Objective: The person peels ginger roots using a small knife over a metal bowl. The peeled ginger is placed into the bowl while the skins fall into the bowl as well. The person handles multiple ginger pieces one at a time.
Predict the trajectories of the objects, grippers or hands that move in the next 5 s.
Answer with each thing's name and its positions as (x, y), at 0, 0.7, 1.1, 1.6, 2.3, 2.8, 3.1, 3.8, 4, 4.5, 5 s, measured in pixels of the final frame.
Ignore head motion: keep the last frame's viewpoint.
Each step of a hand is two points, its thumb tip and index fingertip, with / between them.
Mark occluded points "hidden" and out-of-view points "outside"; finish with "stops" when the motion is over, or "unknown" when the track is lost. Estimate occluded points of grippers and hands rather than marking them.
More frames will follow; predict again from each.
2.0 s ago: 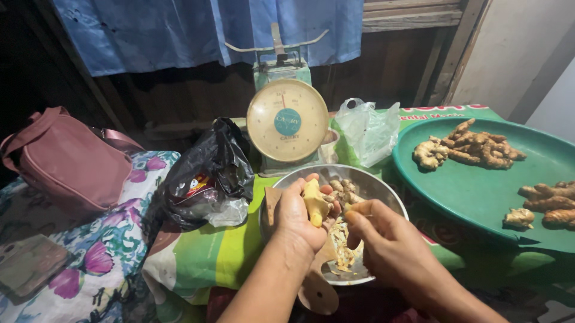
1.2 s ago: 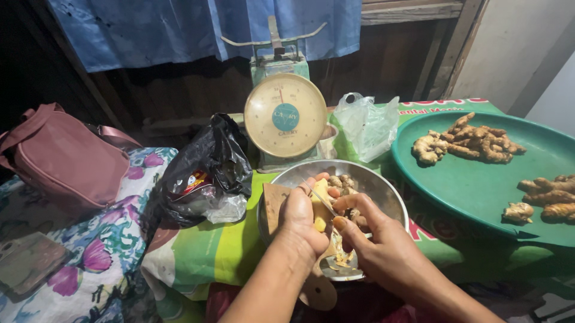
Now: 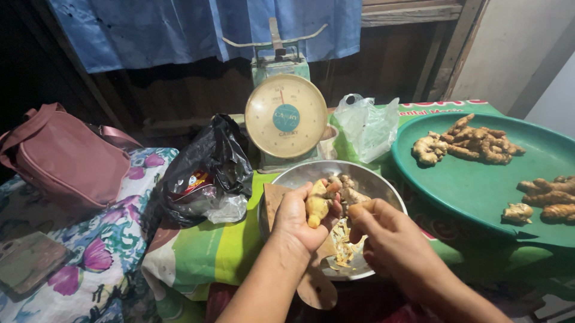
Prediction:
partly peeled yellow ginger piece: (317, 203) (321, 209) (323, 210) (329, 206) (320, 189) (321, 187) (320, 190) (320, 196) (324, 195) (326, 191) (326, 198)
small kitchen knife: (353, 201) (330, 204) (332, 201) (368, 197) (326, 209) (325, 207) (324, 208) (326, 214) (330, 210) (338, 213) (334, 211)
left hand: (310, 185)/(324, 183) (323, 188)/(330, 184) (325, 186)/(331, 183) (313, 185)/(332, 189) (303, 163)/(326, 177) (302, 165)/(326, 176) (302, 169)/(323, 173) (304, 176)/(327, 190) (306, 174)/(328, 186) (310, 169)/(331, 178) (312, 177)/(331, 184)
right hand: (355, 211)/(353, 226) (336, 222)/(332, 205) (334, 210)/(333, 205) (377, 194)/(363, 206) (339, 220)/(329, 207) (342, 224)/(331, 210) (340, 227)/(333, 210) (340, 226)/(328, 212) (345, 228)/(336, 208) (349, 237)/(331, 207) (334, 221)/(330, 203)

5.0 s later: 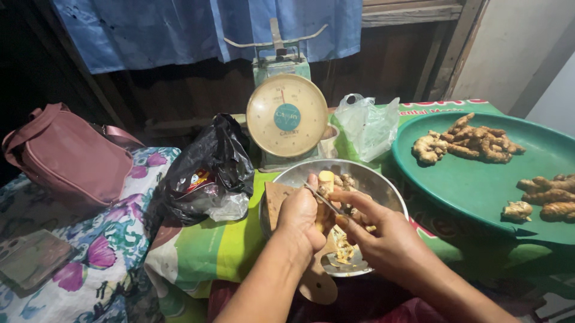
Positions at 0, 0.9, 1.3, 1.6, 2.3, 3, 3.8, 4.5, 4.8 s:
partly peeled yellow ginger piece: (325, 196) (329, 206) (342, 211) (334, 204) (327, 202) (335, 204) (328, 176) (322, 172) (325, 172)
small kitchen knife: (333, 208) (375, 180) (379, 191) (370, 194) (344, 195) (357, 188) (349, 190) (344, 186) (346, 185)
left hand: (312, 175)/(331, 182) (332, 191)/(348, 189) (342, 190)/(346, 194) (329, 180)/(339, 184) (321, 177)/(332, 186) (339, 175)/(347, 184) (329, 179)/(324, 162) (331, 179)/(325, 159) (335, 177)/(328, 161)
right hand: (333, 218)/(330, 200) (379, 179)/(365, 208) (365, 211)/(357, 203) (353, 209)/(347, 215) (353, 208)/(345, 184) (368, 198)/(355, 199) (358, 196)/(348, 186) (354, 202)/(342, 181) (357, 195)/(343, 180)

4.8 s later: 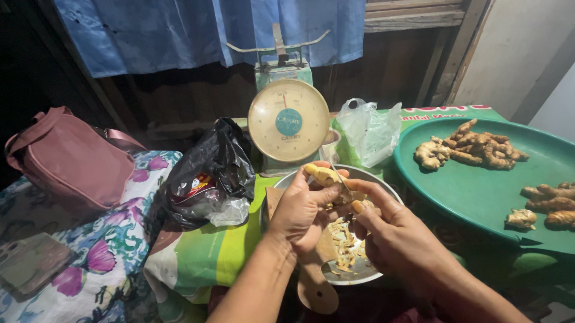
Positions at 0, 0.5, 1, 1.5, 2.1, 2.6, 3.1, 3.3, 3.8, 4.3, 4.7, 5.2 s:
partly peeled yellow ginger piece: (325, 178) (322, 181) (325, 184) (332, 192) (334, 179) (333, 180) (342, 185) (343, 186) (344, 188) stops
small kitchen knife: (346, 191) (344, 193) (358, 190) (378, 188) (344, 191) (344, 194) (351, 191) (352, 194) (349, 188) (379, 185) (352, 199) (348, 197)
left hand: (336, 184)/(329, 167) (336, 185)/(324, 169) (340, 187)/(328, 176) (328, 178)/(341, 179) (330, 183)/(329, 168) (333, 186)/(330, 169) (335, 182)/(340, 175) (336, 183)/(341, 173) (334, 182)/(342, 180) (333, 182)/(336, 172) (336, 188)/(334, 173) (338, 193)/(336, 179)
right hand: (357, 202)/(344, 186) (350, 206)/(342, 192) (363, 188)/(352, 186) (383, 181)/(370, 183) (354, 211)/(344, 186) (348, 201)/(337, 189) (356, 208)/(352, 185) (359, 209)/(349, 182) (355, 198)/(348, 186) (387, 186)/(370, 195) (358, 200)/(345, 190) (352, 206)/(345, 191)

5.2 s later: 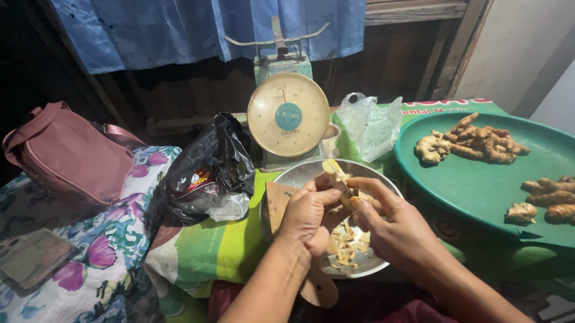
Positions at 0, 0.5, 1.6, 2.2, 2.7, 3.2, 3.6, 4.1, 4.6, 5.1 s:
partly peeled yellow ginger piece: (341, 185) (347, 189) (341, 194) (312, 192) (316, 193) (321, 198) (323, 199) (314, 196) (316, 196) (321, 197)
small kitchen knife: (349, 192) (350, 187) (386, 187) (325, 209) (325, 210) (329, 208) (332, 202) (342, 196) (323, 213) (324, 212)
left hand: (339, 188)/(337, 174) (344, 188)/(343, 177) (331, 186)/(331, 185) (303, 171)/(317, 171) (311, 176)/(323, 175) (313, 181)/(327, 182) (316, 183)/(326, 186) (306, 173)/(319, 179) (309, 173)/(322, 173) (312, 178)/(326, 182)
right hand: (353, 201)/(347, 186) (355, 196)/(349, 188) (369, 197)/(372, 221) (337, 224)/(323, 198) (328, 223)/(313, 201) (332, 221)/(323, 200) (336, 209)/(328, 198) (349, 206)/(347, 226) (330, 225)/(319, 206) (329, 225)/(325, 210)

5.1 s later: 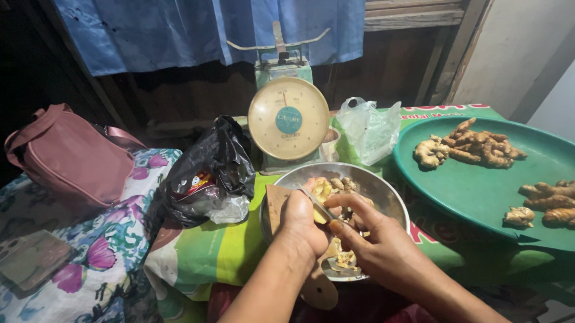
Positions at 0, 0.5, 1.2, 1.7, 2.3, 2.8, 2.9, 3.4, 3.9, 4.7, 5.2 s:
partly peeled yellow ginger piece: (321, 197) (319, 195) (318, 196) (321, 198) (322, 202) (323, 201) (325, 199) (339, 198) (351, 194) (320, 189) (322, 194)
small kitchen knife: (324, 213) (345, 195) (328, 214) (326, 208) (331, 208) (356, 190) (360, 188) (370, 188) (374, 177) (337, 199) (336, 201)
left hand: (312, 178)/(326, 182) (311, 167)/(328, 178) (311, 170)/(329, 175) (314, 175)/(329, 178) (320, 179)/(333, 179) (319, 178)/(334, 184) (322, 178)/(341, 182) (333, 184)/(345, 170) (317, 162)/(354, 178) (315, 175)/(321, 169) (319, 173)/(329, 173)
right hand: (329, 225)/(325, 211) (353, 203)/(337, 191) (334, 221)/(323, 201) (331, 219)/(321, 204) (340, 222)/(331, 201) (365, 196)/(347, 189) (368, 196)/(352, 199) (359, 197)/(352, 200) (367, 202)/(368, 197) (345, 213)/(337, 185) (341, 215)/(337, 192)

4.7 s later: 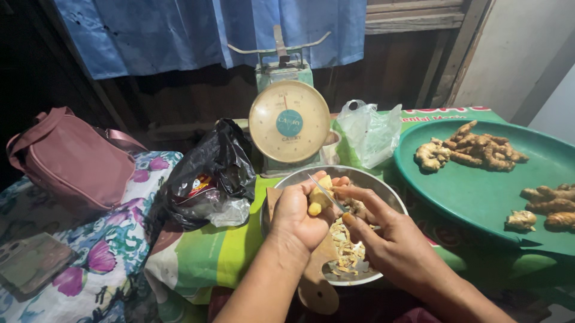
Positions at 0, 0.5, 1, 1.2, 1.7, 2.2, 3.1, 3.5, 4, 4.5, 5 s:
partly peeled yellow ginger piece: (321, 195) (322, 199) (327, 202) (323, 199) (321, 195) (331, 197) (326, 200) (326, 198) (328, 200) stops
small kitchen knife: (337, 205) (336, 207) (343, 205) (353, 194) (340, 209) (344, 203) (346, 206) (340, 209) (340, 205) (339, 207) (374, 197)
left hand: (315, 181)/(322, 175) (320, 178)/(329, 179) (321, 184)/(329, 177) (320, 174)/(331, 174) (314, 173)/(327, 167) (326, 179)/(342, 172) (317, 181)/(328, 172) (320, 178)/(329, 170) (320, 186)/(331, 173) (319, 189)/(326, 176) (319, 183)/(331, 186)
right hand: (345, 219)/(337, 191) (341, 220)/(337, 198) (346, 209)/(338, 201) (364, 204)/(351, 209) (345, 220)/(347, 206) (351, 213)/(350, 218) (353, 214)/(341, 195) (347, 220)/(335, 193) (343, 217)/(338, 193) (339, 214)/(333, 202) (376, 197)/(364, 209)

